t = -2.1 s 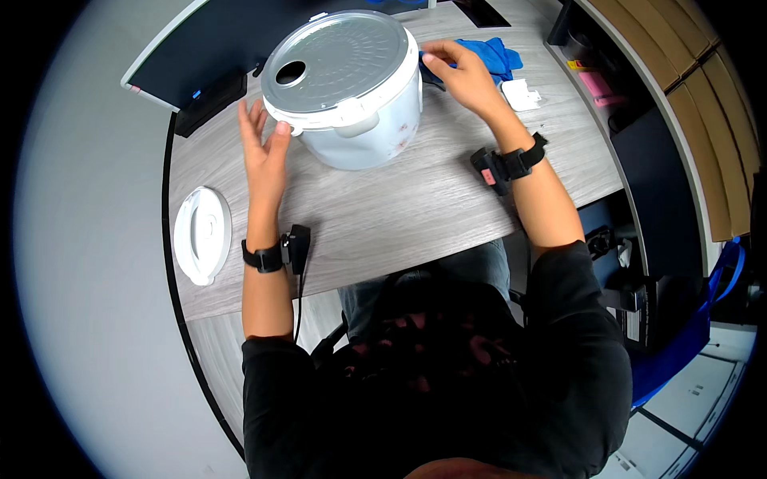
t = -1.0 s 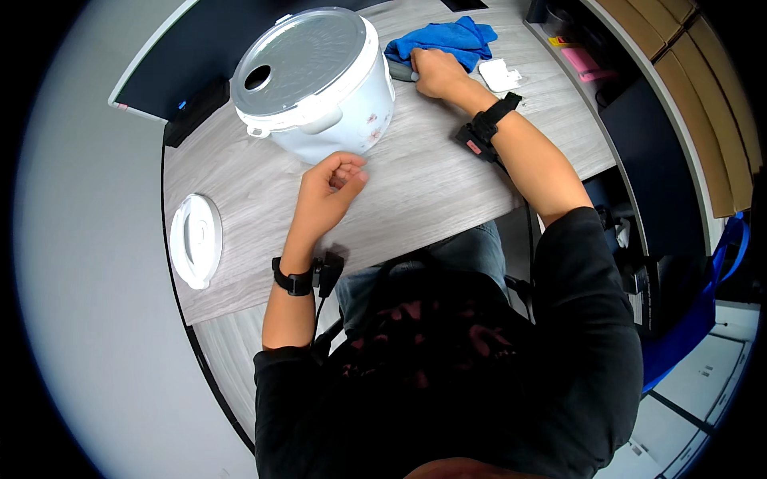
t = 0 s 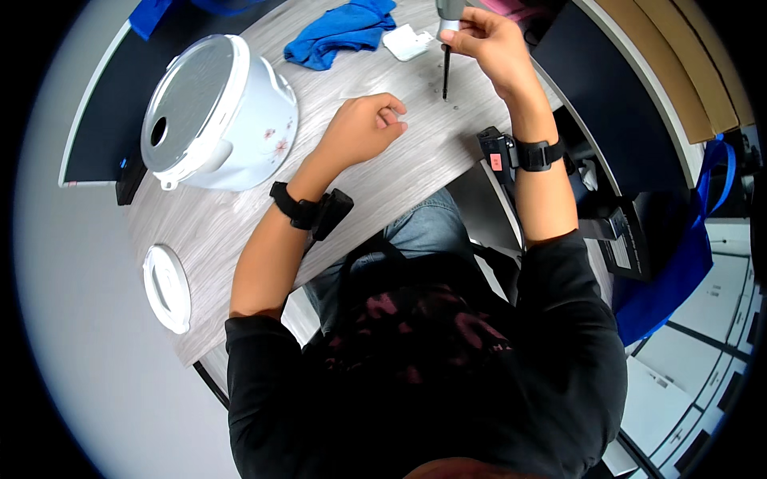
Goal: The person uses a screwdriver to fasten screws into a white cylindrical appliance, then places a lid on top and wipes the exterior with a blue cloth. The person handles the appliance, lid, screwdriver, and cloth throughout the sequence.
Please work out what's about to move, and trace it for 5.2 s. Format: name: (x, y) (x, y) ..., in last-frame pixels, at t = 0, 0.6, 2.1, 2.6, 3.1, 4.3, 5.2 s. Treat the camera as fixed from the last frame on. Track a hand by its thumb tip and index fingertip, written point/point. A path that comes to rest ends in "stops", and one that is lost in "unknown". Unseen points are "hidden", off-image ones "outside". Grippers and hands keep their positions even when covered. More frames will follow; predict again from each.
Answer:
gray-handled screwdriver: (449, 23) (501, 57) (305, 84) (291, 98) (143, 109) (109, 113) (125, 109)
small metal screw: hidden hidden (326, 160) (327, 168) (252, 156) hidden hidden
left hand: (402, 129)/(399, 116) (449, 113)/(450, 105) (316, 167)/(311, 149) (313, 173)/(309, 156) (228, 168)/(216, 148) (180, 140)/(173, 133) (180, 134)/(179, 126)
right hand: (435, 35)/(440, 16) (488, 57)/(499, 50) (296, 78)/(291, 54) (276, 97)/(266, 74) (118, 118)/(118, 100) (93, 140)/(99, 105) (119, 136)/(114, 104)

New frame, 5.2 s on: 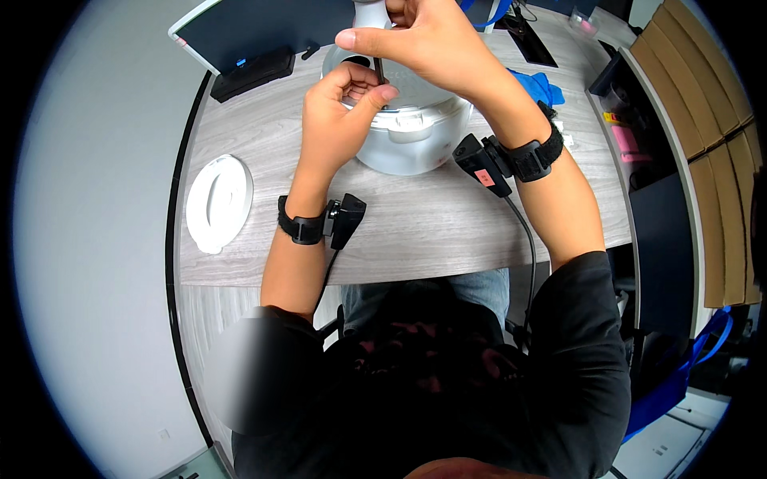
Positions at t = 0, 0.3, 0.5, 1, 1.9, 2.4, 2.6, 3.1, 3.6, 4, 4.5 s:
gray-handled screwdriver: (373, 22) (369, 20) (378, 24) (376, 29) (375, 21) (362, 24) (359, 7) (596, 150) (618, 197) (613, 198) (568, 143)
small metal screw: hidden hidden hidden hidden hidden hidden hidden hidden (557, 196) (533, 188) (494, 177)
left hand: (389, 87)/(386, 79) (389, 85)/(393, 83) (389, 85)/(393, 79) (389, 86)/(395, 83) (382, 84)/(396, 88) (378, 83)/(393, 86) (373, 78)/(390, 68) (513, 180)/(521, 171) (555, 202)/(558, 193) (551, 195)/(551, 193) (489, 178)/(493, 169)
right hand: (352, 39)/(358, 6) (359, 24)/(341, 3) (354, 40)/(351, 16) (354, 36)/(343, 8) (356, 36)/(349, 5) (349, 33)/(340, 22) outside (583, 146)/(588, 135) (614, 189)/(613, 189) (612, 190)/(609, 189) (569, 131)/(559, 127)

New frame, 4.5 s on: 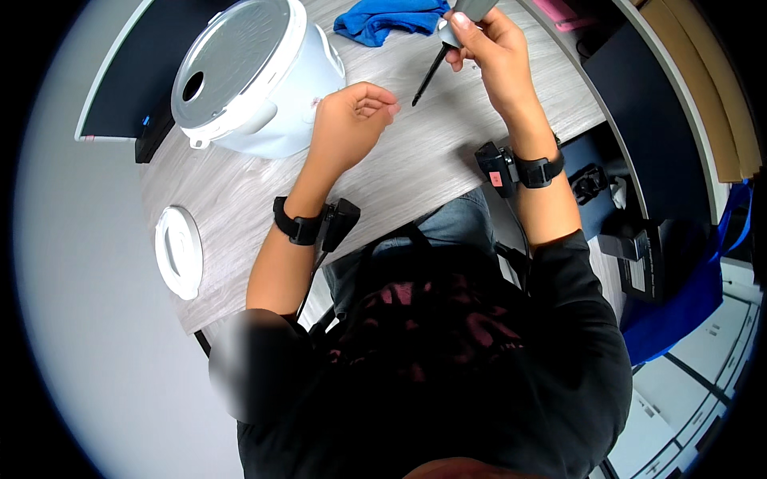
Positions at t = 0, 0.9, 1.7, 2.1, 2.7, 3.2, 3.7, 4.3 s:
gray-handled screwdriver: (455, 31) (387, 30) outside outside outside outside outside outside
small metal screw: (397, 107) (380, 109) (288, 10) (292, 11) (283, 13) stops
left hand: (391, 110)/(393, 98) (376, 113)/(375, 94) (279, 15)/outside (282, 13)/outside (282, 3)/outside outside outside/(282, 3) outside/(282, 5)
right hand: (446, 17)/(438, 18) (371, 25)/(369, 22) outside outside outside outside outside outside

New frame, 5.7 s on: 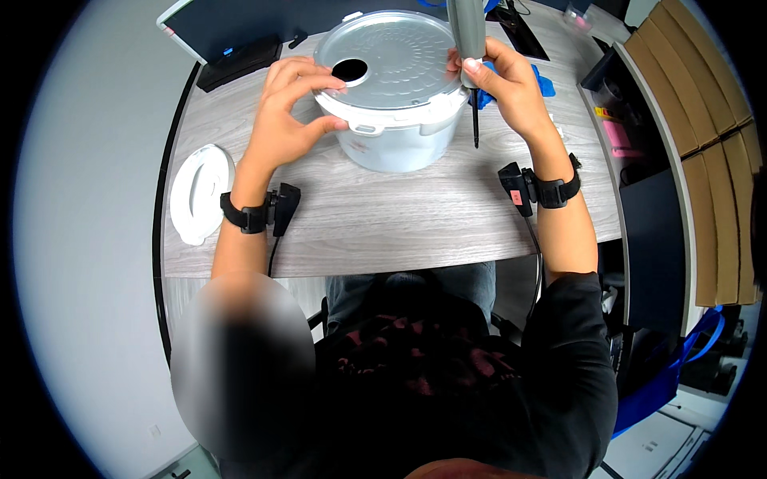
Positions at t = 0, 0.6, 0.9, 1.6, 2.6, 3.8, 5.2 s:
gray-handled screwdriver: (472, 69) (484, 84) (573, 128) (600, 183) (538, 131) (522, 78) (423, 8)
small metal screw: hidden hidden hidden (542, 176) (472, 180) (464, 156) (413, 100)
left hand: (346, 127)/(342, 89) (420, 127)/(404, 89) (456, 165)/(458, 155) (539, 181)/(541, 174) (469, 182)/(476, 169) (466, 161)/(470, 141) (408, 88)/(413, 71)
right hand: (459, 62)/(451, 57) (474, 83)/(474, 77) (570, 119)/(564, 115) (598, 174)/(595, 176) (533, 119)/(526, 112) (521, 63)/(509, 49) outside

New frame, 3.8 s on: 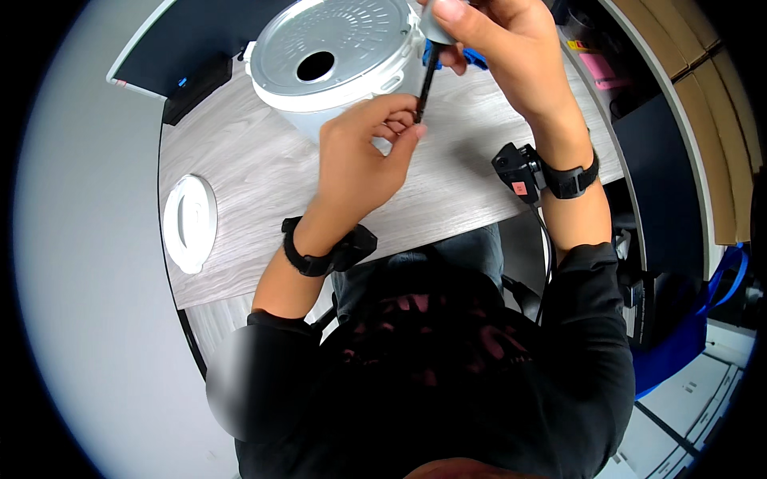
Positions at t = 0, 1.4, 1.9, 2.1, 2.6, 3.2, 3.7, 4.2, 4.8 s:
gray-handled screwdriver: (442, 22) outside outside outside outside outside outside (296, 3) (382, 54)
small metal screw: (417, 125) (343, 81) (327, 80) (326, 81) (324, 81) (327, 81) (329, 81) (325, 79) (337, 83)
left hand: (419, 129)/(417, 107) (332, 72)/(334, 53) (339, 63)/(337, 59) (337, 64)/(343, 58) (342, 64)/(340, 57) (343, 65)/(347, 56) (345, 63)/(344, 62) (358, 85)/(333, 36) (289, 112)/(278, 68)
right hand: (432, 5)/outside outside outside outside (271, 0)/outside (271, 18)/outside (292, 2)/outside (281, 7)/outside (366, 52)/(358, 49)

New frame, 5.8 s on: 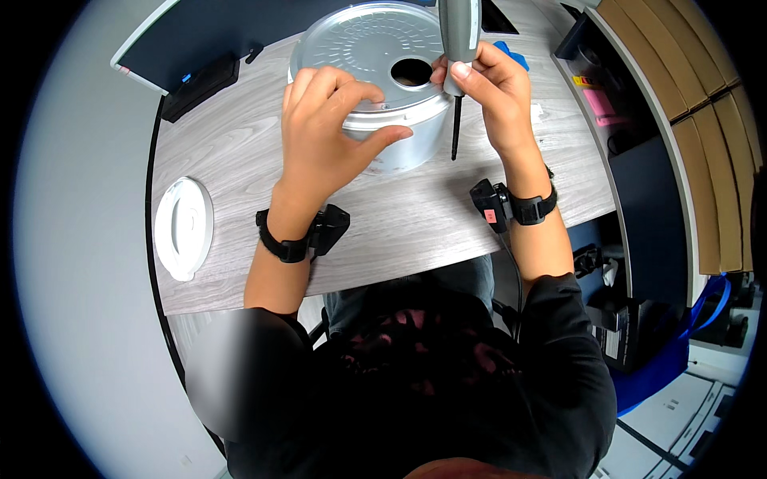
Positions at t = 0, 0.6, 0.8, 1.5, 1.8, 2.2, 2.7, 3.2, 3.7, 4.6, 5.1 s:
gray-handled screwdriver: (458, 77) (588, 141) (589, 156) (577, 158) (539, 137) (520, 132) (513, 132) (512, 126) (502, 81) outside outside
small metal screw: hidden hidden (520, 153) (483, 168) (460, 178) (448, 184) (444, 183) (451, 190) (442, 171) (387, 104) (387, 106)
left hand: (408, 135)/(379, 103) (498, 187)/(502, 171) (516, 166)/(518, 149) (501, 165)/(500, 162) (456, 179)/(459, 170) (444, 185)/(445, 178) (439, 186)/(446, 171) (449, 194)/(455, 175) (440, 175)/(447, 156) (380, 105)/(387, 82) (376, 103)/(387, 79)
right hand: (453, 65)/(439, 65) (586, 135)/(585, 130) (589, 148)/(589, 145) (578, 149)/(575, 145) (544, 128)/(534, 123) (526, 124)/(514, 117) (517, 125)/(504, 117) (513, 121)/(502, 106) (499, 74)/(488, 58) outside outside

